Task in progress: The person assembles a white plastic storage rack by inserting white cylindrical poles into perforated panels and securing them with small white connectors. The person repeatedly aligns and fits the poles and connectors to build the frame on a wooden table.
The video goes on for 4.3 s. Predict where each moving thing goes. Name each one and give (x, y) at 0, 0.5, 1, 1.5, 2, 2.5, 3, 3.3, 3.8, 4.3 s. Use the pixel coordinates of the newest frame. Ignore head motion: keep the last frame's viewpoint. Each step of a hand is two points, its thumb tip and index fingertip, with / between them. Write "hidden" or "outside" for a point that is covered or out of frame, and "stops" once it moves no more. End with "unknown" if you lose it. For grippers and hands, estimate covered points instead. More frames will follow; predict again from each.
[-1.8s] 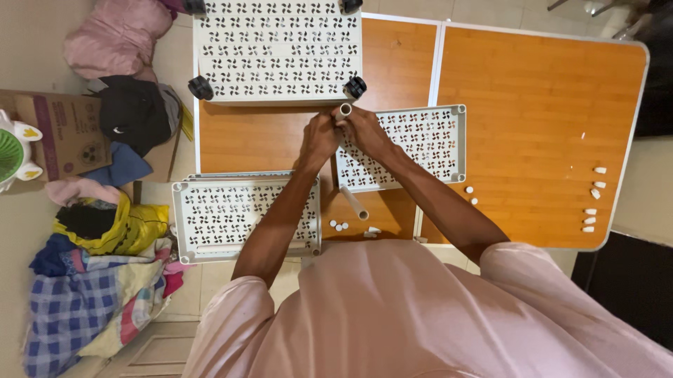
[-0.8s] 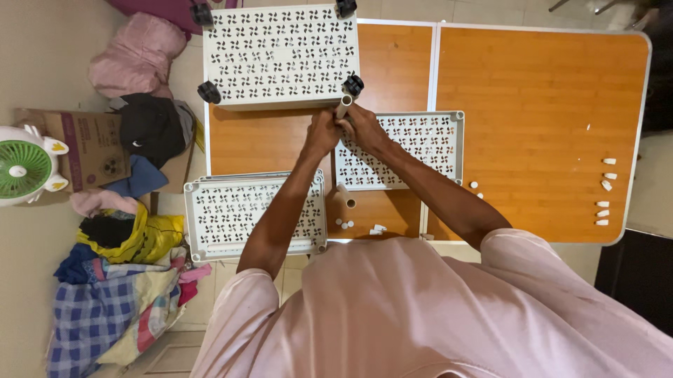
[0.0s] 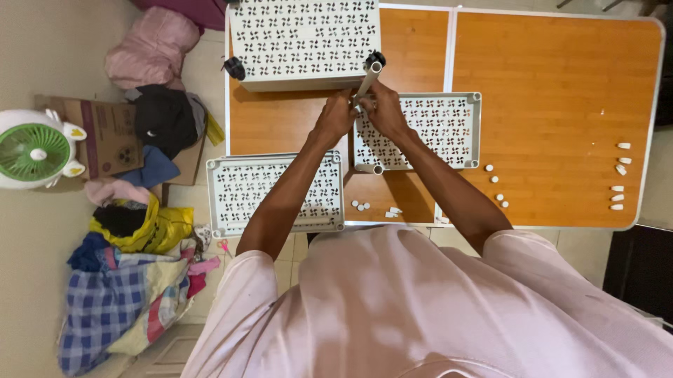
white plastic pole: hidden hidden hidden (282, 168) (283, 174) (275, 168) (308, 135) (420, 113) (501, 151) (506, 148)
left hand: (354, 112)/(356, 89) (311, 139)/(290, 108) (251, 172)/(244, 135) (268, 186)/(261, 163) (264, 185)/(265, 171) (250, 176)/(257, 161) (307, 162)/(253, 154) (425, 163)/(417, 119) (518, 162)/(533, 123) (473, 166)/(477, 143)
right hand: (360, 101)/(361, 81) (377, 104)/(400, 62) (295, 178)/(295, 144) (311, 182)/(302, 169) (310, 179)/(305, 171) (315, 178)/(310, 168) (381, 157)/(374, 139) (439, 145)/(440, 130) (498, 154)/(491, 144) (492, 159)/(495, 148)

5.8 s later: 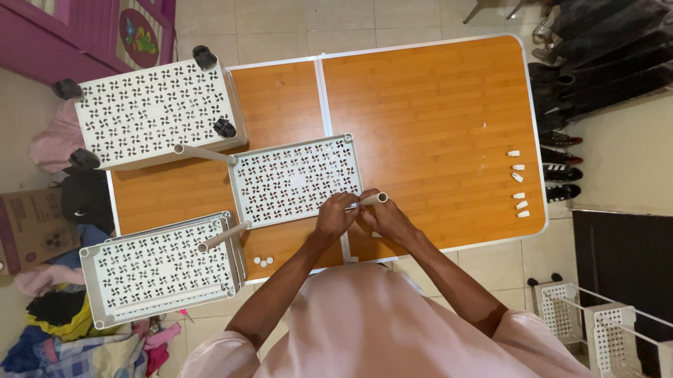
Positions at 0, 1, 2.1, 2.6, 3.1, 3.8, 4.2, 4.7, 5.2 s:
white plastic pole: (166, 302) (166, 302) (166, 302) (166, 302) (166, 302) (166, 302) (168, 302) (170, 301) (190, 294)
left hand: (356, 209)/(357, 201) (358, 210)/(357, 205) (355, 213)/(356, 206) (353, 217)/(355, 204) (349, 217)/(349, 199) (262, 282)/(241, 240) (54, 299)/(26, 274) (163, 289)/(161, 283) (192, 301)/(185, 289)
right hand: (363, 210)/(363, 200) (361, 209)/(361, 200) (367, 210)/(358, 206) (366, 211)/(359, 206) (357, 225)/(361, 196) (311, 241)/(313, 210) (184, 309)/(164, 300) (199, 287)/(191, 270) (207, 290)/(210, 287)

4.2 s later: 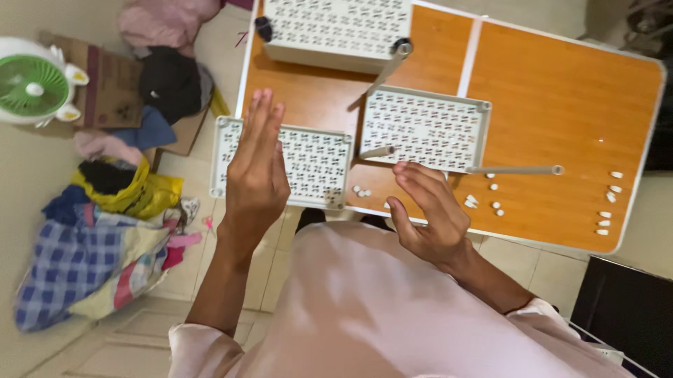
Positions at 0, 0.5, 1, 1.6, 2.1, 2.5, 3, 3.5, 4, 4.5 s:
white perforated tray with caster wheels: (425, 130) (425, 130) (425, 130) (425, 130) (425, 130) (425, 130) (425, 130) (425, 130) (405, 139) (409, 140)
white plastic pole: (279, 198) (280, 198) (286, 202) (281, 181) (321, 104) (436, 142) (603, 141) (540, 92) (506, 106) (497, 111)
left hand: (276, 140)/(276, 102) (268, 186)/(267, 180) (275, 210)/(273, 196) (273, 187)/(270, 177) (325, 123)/(308, 74) (449, 159)/(460, 136) (548, 142)/(569, 76) (477, 117)/(480, 89) (473, 118)/(472, 114) (475, 117)/(479, 108)
right hand: (389, 193)/(401, 173) (307, 195)/(302, 177) (304, 203)/(304, 201) (307, 193)/(303, 181) (367, 158)/(366, 141) (439, 159)/(442, 138) (546, 129)/(553, 110) (508, 107)/(511, 100) (488, 112)/(490, 105) (480, 117)/(480, 113)

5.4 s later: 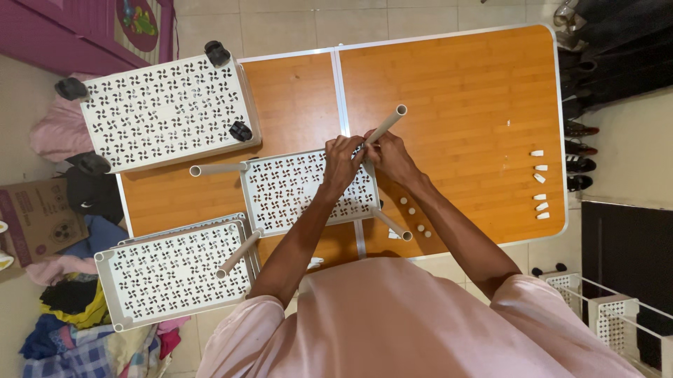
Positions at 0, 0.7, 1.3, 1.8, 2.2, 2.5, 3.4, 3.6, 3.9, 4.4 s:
white perforated tray with caster wheels: (309, 190) (309, 191) (309, 190) (309, 192) (310, 188) (311, 185) (321, 179) stops
white plastic pole: (384, 127) (369, 128) (370, 132) (373, 138) (375, 135) (381, 134) (397, 126) stops
left hand: (365, 150)/(364, 141) (363, 150)/(362, 141) (367, 153)/(363, 141) (364, 147)/(363, 139) (361, 146)/(364, 138) (363, 150)/(363, 125) (178, 266)/(123, 232) (118, 295)/(51, 272) (72, 303)/(20, 287) (137, 287)/(89, 275)
right hand: (370, 145)/(368, 139) (365, 146)/(365, 139) (363, 144)/(364, 140) (368, 143)/(363, 141) (371, 144)/(365, 140) (372, 148)/(373, 130) (330, 217)/(344, 182) (271, 277)/(259, 267) (205, 322)/(182, 298) (238, 276)/(236, 244)

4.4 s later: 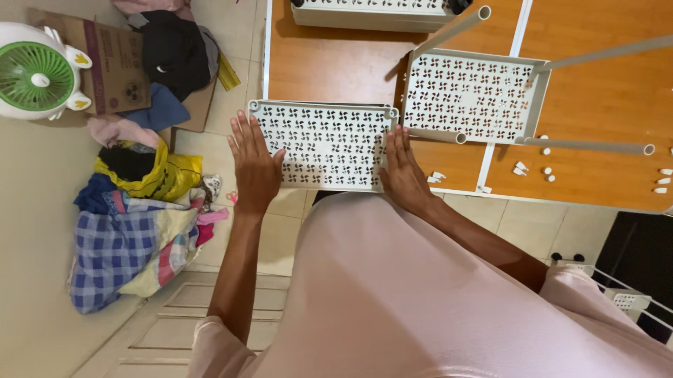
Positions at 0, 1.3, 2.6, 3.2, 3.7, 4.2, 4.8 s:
white perforated tray: (323, 146) (320, 141) (519, 91) (572, 86) (572, 81) stops
left hand: (285, 149)/(251, 119) (225, 145)/(218, 124) (404, 96)/(397, 67) (460, 92)/(468, 51) (460, 88)/(463, 49) (471, 80)/(464, 43) (465, 80)/(458, 41)
right hand: (378, 168)/(392, 133) (412, 159)/(427, 125) (626, 123)/(651, 91) outside outside outside outside

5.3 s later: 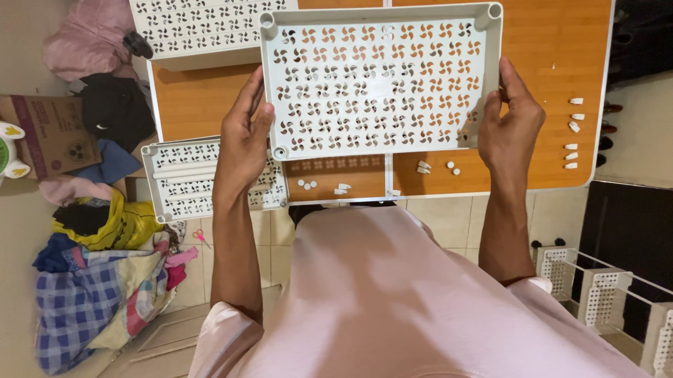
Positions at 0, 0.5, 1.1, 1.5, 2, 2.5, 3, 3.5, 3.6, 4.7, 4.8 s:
white perforated tray with caster wheels: (216, 110) (216, 110) (216, 110) (216, 110) (216, 110) (220, 98) (264, 105) (302, 99) (306, 99) (331, 60) (329, 63)
white plastic pole: (272, 56) (272, 56) (272, 56) (272, 56) (272, 56) (278, 47) (297, 33) (317, 23) (318, 24) outside outside
white plastic pole: hidden hidden hidden hidden (280, 146) (300, 136) (335, 125) (381, 114) (384, 112) (380, 121) (376, 124)
white plastic pole: hidden hidden hidden hidden hidden hidden (398, 140) (421, 141) (425, 142) hidden hidden
white perforated tray: (381, 82) (378, 84) (375, 81) (375, 80) (374, 80) (374, 76) (413, 70) (469, 50) (473, 47) (511, 23) (512, 26)
left hand: (274, 102)/(262, 68) (266, 102)/(258, 69) (262, 100)/(258, 72) (262, 120)/(248, 86) (289, 163)/(277, 108) (312, 145)/(305, 106) (353, 132)/(344, 97) (409, 116)/(400, 82) (417, 112)/(407, 76) (488, 115)/(479, 92) (491, 118)/(481, 97)
right hand: (494, 92)/(506, 57) (491, 96)/(504, 62) (471, 89)/(495, 56) (308, 163)/(298, 135) (281, 160)/(270, 137) (308, 147)/(306, 132) (353, 128)/(362, 109) (425, 107)/(446, 85) (434, 105)/(454, 83) (501, 112)/(538, 87) (504, 115)/(536, 93)

